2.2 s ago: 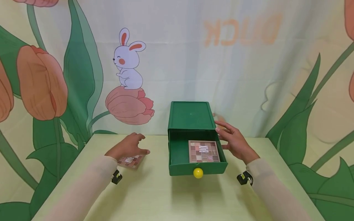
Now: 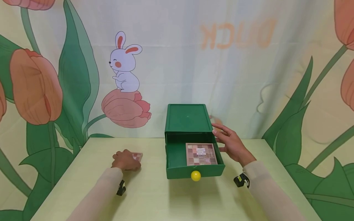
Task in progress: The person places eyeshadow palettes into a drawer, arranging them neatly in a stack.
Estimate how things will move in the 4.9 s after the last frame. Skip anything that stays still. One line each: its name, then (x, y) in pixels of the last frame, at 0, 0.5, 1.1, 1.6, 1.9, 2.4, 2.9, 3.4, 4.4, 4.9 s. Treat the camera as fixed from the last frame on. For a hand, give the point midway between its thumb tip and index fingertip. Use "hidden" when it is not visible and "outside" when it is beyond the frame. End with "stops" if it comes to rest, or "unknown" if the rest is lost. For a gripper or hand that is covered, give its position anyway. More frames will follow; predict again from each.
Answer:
pink eyeshadow palette: (131, 160) (131, 159) (130, 155) (135, 146) (139, 140) (153, 136) (172, 137) (187, 143) (199, 149) (204, 152)
left hand: (137, 157) (137, 156) (134, 152) (139, 144) (144, 138) (157, 135) (174, 136) (188, 141) (199, 148) (203, 151)

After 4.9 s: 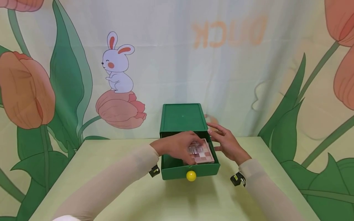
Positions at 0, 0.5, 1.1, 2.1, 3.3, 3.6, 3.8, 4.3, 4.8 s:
left hand: (199, 150) (200, 151) (199, 151) (191, 144) (181, 151) (185, 158) (187, 162) (191, 170) (191, 171)

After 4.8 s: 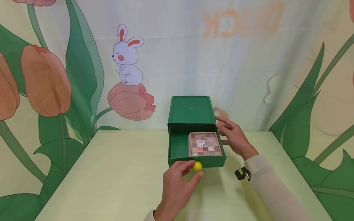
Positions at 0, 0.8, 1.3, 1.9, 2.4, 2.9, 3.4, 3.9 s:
pink eyeshadow palette: (205, 144) (205, 144) (203, 140) (202, 134) (201, 130) (201, 126) hidden hidden
green drawer with yellow knob: (196, 150) (195, 149) (194, 147) (193, 142) (193, 138) (193, 135) (193, 134) hidden
left hand: (198, 163) (196, 160) (194, 155) (194, 148) (194, 143) (193, 137) (193, 134) unknown

